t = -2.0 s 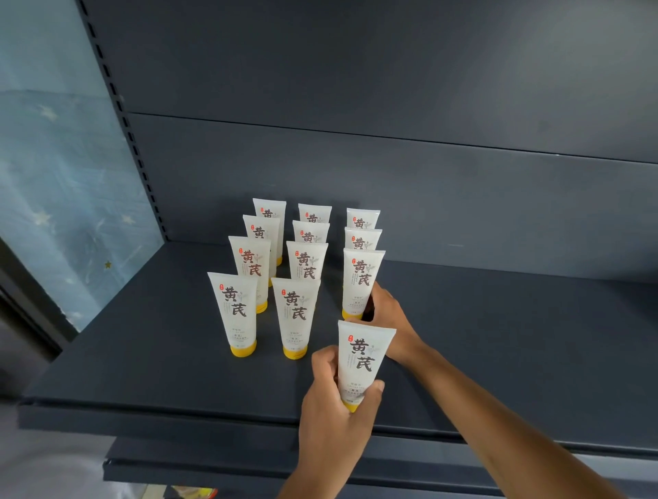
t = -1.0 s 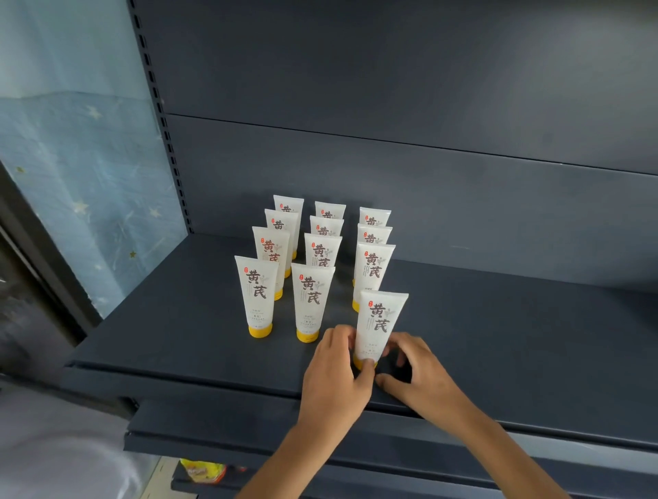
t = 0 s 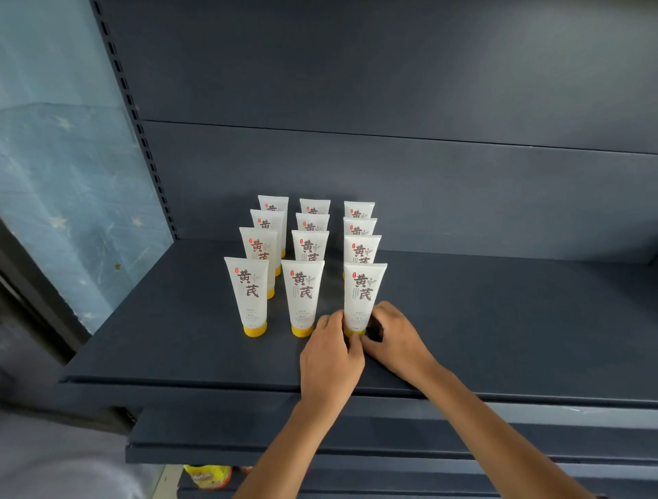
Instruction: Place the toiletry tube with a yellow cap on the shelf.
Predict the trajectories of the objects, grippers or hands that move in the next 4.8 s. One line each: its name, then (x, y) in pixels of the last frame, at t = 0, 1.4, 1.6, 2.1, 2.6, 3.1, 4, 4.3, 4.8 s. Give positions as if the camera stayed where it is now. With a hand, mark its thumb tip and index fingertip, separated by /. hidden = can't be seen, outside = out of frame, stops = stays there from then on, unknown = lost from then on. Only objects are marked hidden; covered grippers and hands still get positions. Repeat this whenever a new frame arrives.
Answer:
left hand: (354, 329)/(349, 312) outside outside outside outside outside outside outside outside
right hand: (355, 334)/(359, 323) outside/(530, 496) outside outside outside outside outside outside outside

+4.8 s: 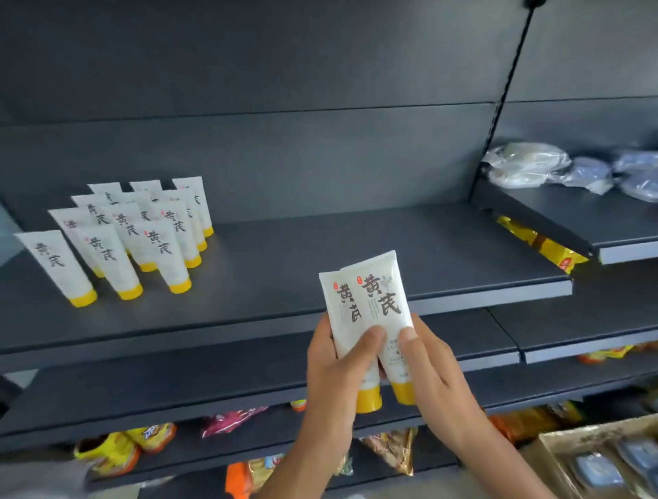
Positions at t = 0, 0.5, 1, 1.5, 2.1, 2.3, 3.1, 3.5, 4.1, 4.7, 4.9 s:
white tube with yellow cap: (385, 321) (251, 243) (228, 212) (227, 202) (225, 200) (225, 199) (208, 180) stops
white tube with yellow cap: (350, 334) (232, 260) (196, 251) (204, 243) (201, 236) (202, 237) (215, 241) (234, 231) (228, 217) (219, 212) (220, 211)
left hand: (393, 332)/(370, 306) (259, 263)/(246, 239) (213, 250)/(212, 236) (227, 250)/(222, 229) (224, 248)/(221, 228) (225, 249)/(221, 229) (231, 264)/(225, 236) (245, 251)/(241, 226) (233, 240)/(224, 223) (230, 240)/(217, 221) (230, 240)/(217, 221)
right hand: (399, 328)/(369, 317) (264, 282)/(256, 266) (234, 246)/(232, 235) (229, 224)/(232, 213) (226, 229)/(232, 210) (225, 229)/(232, 208) (256, 242)/(249, 235) (243, 272)/(233, 254) (228, 241)/(229, 232) (214, 234)/(225, 231) (217, 235)/(226, 232)

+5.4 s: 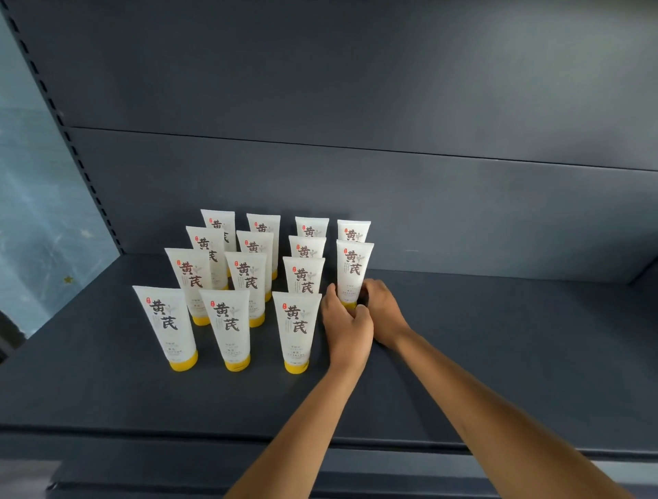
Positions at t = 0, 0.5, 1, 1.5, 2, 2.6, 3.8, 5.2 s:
white tube with yellow cap: (352, 274) (353, 257) stops
white tube with yellow cap: hidden hidden outside outside outside outside outside (420, 389)
white tube with yellow cap: hidden hidden outside outside outside outside outside (350, 475)
left hand: (358, 313)/(336, 283) (378, 342)/(348, 311) outside/(410, 491) outside outside outside outside (382, 481)/(379, 431)
right hand: (340, 302)/(353, 298) (378, 355)/(386, 323) outside/(458, 490) outside outside outside outside (396, 430)/(403, 393)

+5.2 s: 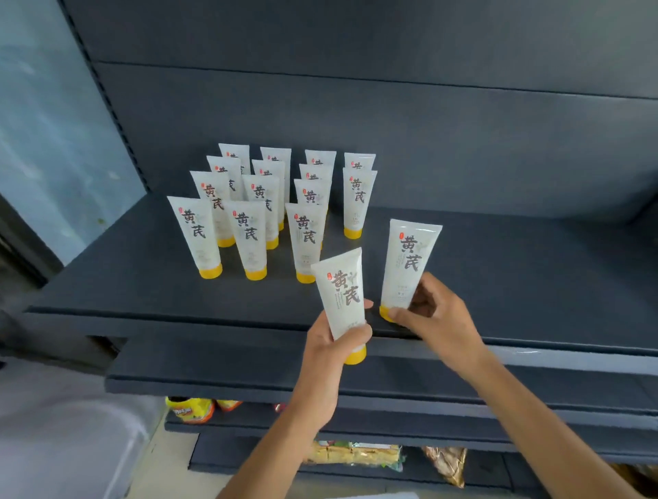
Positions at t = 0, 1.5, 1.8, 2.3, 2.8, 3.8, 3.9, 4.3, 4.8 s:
white tube with yellow cap: (406, 268) (357, 216) (359, 199) stops
white tube with yellow cap: (344, 301) (331, 270) (360, 256) (364, 252) (355, 245) stops
left hand: (373, 332)/(373, 304) (353, 299)/(343, 267) (368, 280)/(363, 257) (364, 274)/(362, 247) (360, 275)/(348, 242) (363, 276)/(341, 243) (364, 277)/(342, 247) (364, 290)/(342, 263) (368, 391)/(338, 354)
right hand: (388, 312)/(395, 285) (356, 260)/(366, 232) (386, 276)/(378, 259) (358, 285)/(351, 273) (344, 269)/(345, 261) (349, 272)/(350, 264) (348, 273)/(353, 264) (362, 296)/(375, 266) (407, 393)/(416, 361)

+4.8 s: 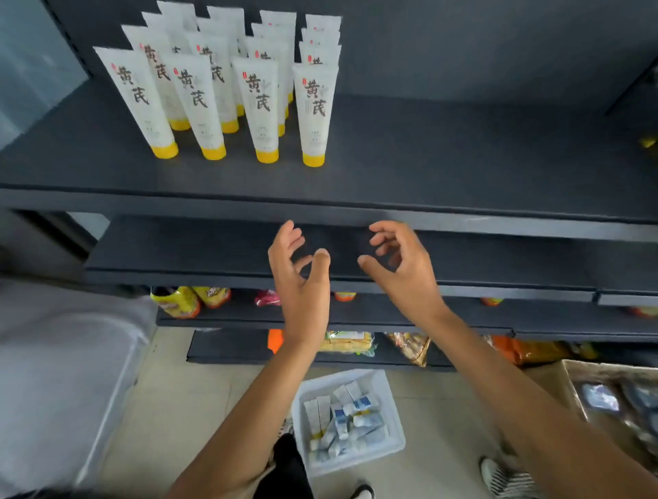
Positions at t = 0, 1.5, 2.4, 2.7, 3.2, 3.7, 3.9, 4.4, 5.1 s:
white tube with yellow cap: hidden (321, 416) (327, 403) (334, 400) (378, 386) (499, 358) (538, 229) outside outside
white tube with yellow cap: hidden (313, 416) (327, 393) (334, 388) (363, 358) (400, 273) (391, 215) (364, 120) (376, 132)
left hand: (323, 252)/(296, 223) (318, 418)/(317, 422) (333, 401)/(332, 395) (345, 395)/(344, 385) (383, 373)/(380, 353) (438, 290)/(427, 257) (425, 231)/(419, 196) (380, 138)/(381, 100) (385, 149)/(387, 115)
right hand: (362, 258)/(372, 230) (323, 418)/(327, 415) (335, 401)/(332, 397) (351, 393)/(344, 386) (392, 384)/(385, 365) (457, 351)/(439, 300) (434, 292)/(423, 252) (405, 164)/(401, 129) (387, 118)/(386, 96)

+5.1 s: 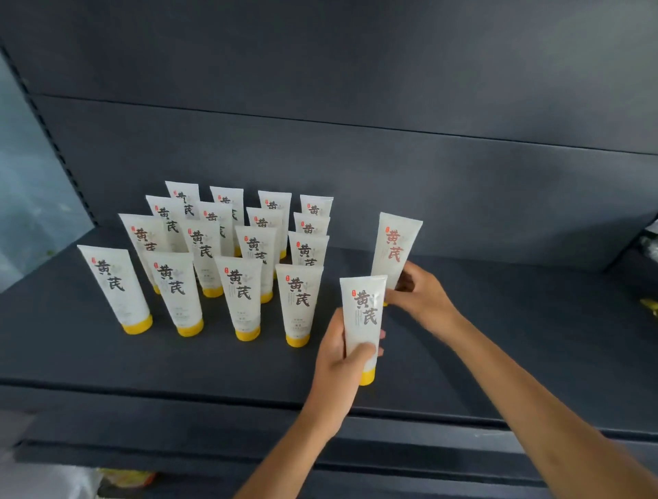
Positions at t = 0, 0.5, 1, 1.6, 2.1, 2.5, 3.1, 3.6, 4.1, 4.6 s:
white tube with yellow cap: (393, 254) (363, 229) (359, 225) (357, 215) stops
white tube with yellow cap: (363, 325) (376, 312) (377, 310) (376, 313) (387, 297) (362, 267) (357, 250) (356, 247) stops
left hand: (373, 347)/(375, 306) (378, 343)/(389, 302) (377, 342)/(389, 302) (381, 345)/(386, 309) (384, 319)/(385, 295) (370, 309)/(355, 268) (371, 295)/(348, 263) (370, 295)/(349, 265) (379, 314)/(346, 275) (372, 402)/(354, 354)
right hand: (377, 295)/(376, 272) (352, 264)/(357, 240) (346, 262)/(353, 236) (361, 273)/(370, 253) (375, 344)/(367, 323) (358, 301)/(356, 296) (345, 281)/(353, 275) (342, 283)/(351, 276) (350, 304)/(365, 279) (391, 384)/(417, 345)

